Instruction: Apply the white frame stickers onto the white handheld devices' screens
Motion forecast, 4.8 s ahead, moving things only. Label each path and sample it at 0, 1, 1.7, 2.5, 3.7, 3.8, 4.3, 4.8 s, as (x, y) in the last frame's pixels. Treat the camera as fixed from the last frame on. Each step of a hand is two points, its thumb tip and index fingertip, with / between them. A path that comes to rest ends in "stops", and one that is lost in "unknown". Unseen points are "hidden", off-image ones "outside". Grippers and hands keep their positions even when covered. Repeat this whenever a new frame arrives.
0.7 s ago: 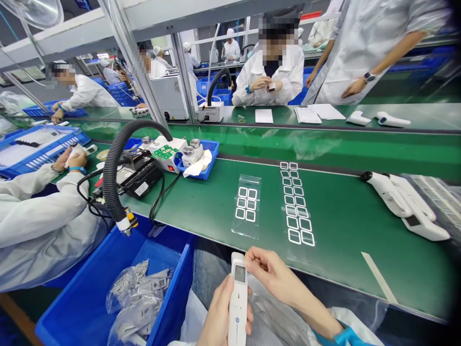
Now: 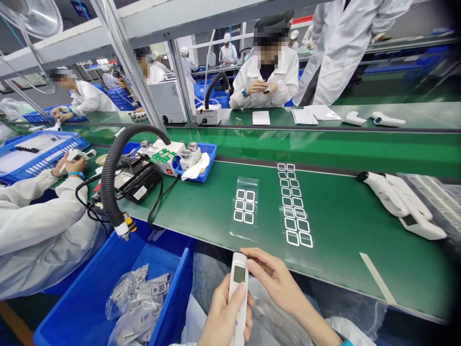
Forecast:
white handheld thermometer: (238, 300) (282, 223) (356, 140) (336, 136) hidden hidden hidden hidden
white handheld thermometer: (385, 193) (385, 193) (385, 193) (385, 193) hidden hidden (301, 210) (205, 250)
small clear sheet of white frame stickers: (245, 208) (245, 208) (249, 199) stops
white frame sticker: (250, 195) (250, 195) (254, 189) (254, 191) (364, 150) (369, 153) (327, 144) (173, 231)
left hand: (245, 280)/(249, 291) (252, 203)/(251, 209) (247, 172)/(243, 182) (245, 172)/(243, 182) (243, 174)/(238, 177) (241, 174)/(234, 174) (255, 192)/(262, 197) unknown
right hand: (247, 259)/(239, 254) (299, 240)/(298, 231) (354, 146)/(361, 150) (259, 182)/(256, 187) (361, 175)/(361, 155) (377, 177)/(369, 156) (309, 180)/(332, 153) (176, 231)/(179, 231)

